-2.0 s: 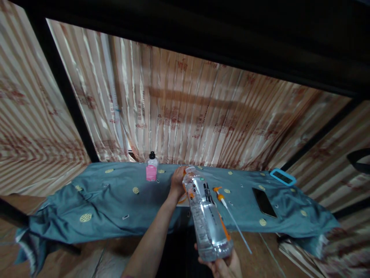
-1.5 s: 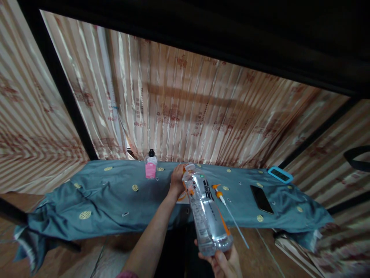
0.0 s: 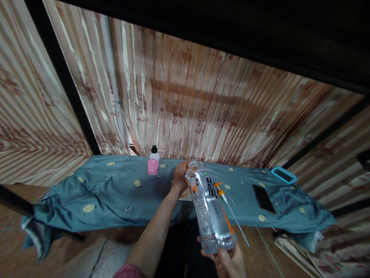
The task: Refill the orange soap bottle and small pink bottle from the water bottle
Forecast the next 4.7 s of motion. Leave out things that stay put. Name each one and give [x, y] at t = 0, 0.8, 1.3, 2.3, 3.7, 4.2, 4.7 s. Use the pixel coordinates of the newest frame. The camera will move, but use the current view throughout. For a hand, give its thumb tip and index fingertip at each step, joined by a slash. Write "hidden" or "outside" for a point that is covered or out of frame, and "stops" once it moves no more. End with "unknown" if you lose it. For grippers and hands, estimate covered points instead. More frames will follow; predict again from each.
right hand: [219, 247]/[218, 229] [218, 249]/[218, 230] [218, 249]/[218, 229] [216, 249]/[218, 227] [218, 246]/[218, 230] [223, 242]/[221, 222] [225, 243]/[223, 221]

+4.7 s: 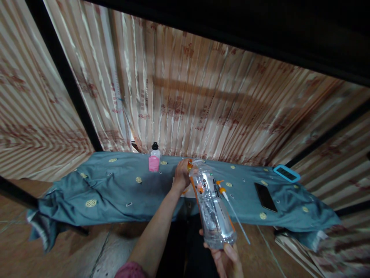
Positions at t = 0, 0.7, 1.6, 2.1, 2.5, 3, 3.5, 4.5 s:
right hand: [225, 240]/[223, 218] [227, 241]/[223, 222] [228, 241]/[223, 223] [228, 242]/[224, 225] [228, 242]/[224, 225] [230, 243]/[224, 227] [231, 247]/[224, 228] [228, 244]/[223, 229]

